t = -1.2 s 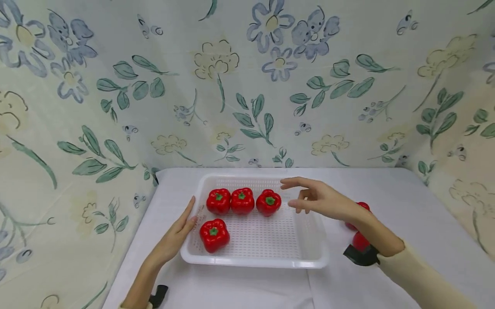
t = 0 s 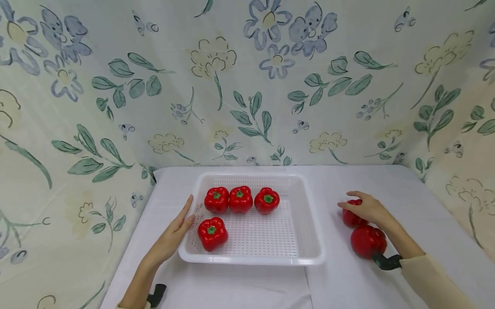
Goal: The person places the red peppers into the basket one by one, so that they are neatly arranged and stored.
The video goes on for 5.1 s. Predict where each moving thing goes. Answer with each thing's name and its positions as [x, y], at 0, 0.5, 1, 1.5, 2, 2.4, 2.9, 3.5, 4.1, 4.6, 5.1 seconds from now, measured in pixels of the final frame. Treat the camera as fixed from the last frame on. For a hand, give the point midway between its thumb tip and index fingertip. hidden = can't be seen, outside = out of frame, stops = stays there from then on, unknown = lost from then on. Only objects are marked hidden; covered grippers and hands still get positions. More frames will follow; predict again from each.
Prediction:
red bell pepper: [355, 214] [352, 209] [358, 211] [366, 214] [371, 216] [371, 218] [372, 221] [356, 198] [326, 181] [283, 188] [258, 200]
right hand: [351, 201] [353, 201] [355, 203] [365, 207] [368, 210] [367, 211] [370, 217] [360, 195] [330, 176] [289, 185] [261, 198]

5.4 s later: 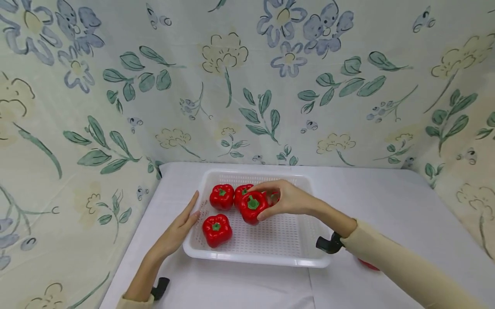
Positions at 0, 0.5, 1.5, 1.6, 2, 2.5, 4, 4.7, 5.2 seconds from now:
red bell pepper: [254, 207] [247, 219] [244, 226] stops
red bell pepper: [370, 258] [370, 258] [370, 258] [370, 258] [370, 258] [370, 258] [376, 244] [383, 244] [388, 247]
right hand: [257, 205] [250, 219] [248, 224] [248, 223] [267, 213] [338, 201] [366, 238] [380, 236] [383, 239]

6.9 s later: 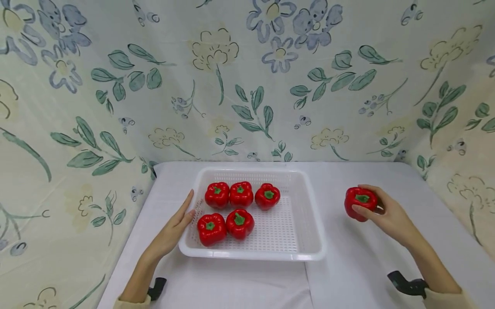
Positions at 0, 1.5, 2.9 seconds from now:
red bell pepper: [361, 203] [274, 213] [270, 223]
right hand: [362, 199] [275, 212] [272, 223]

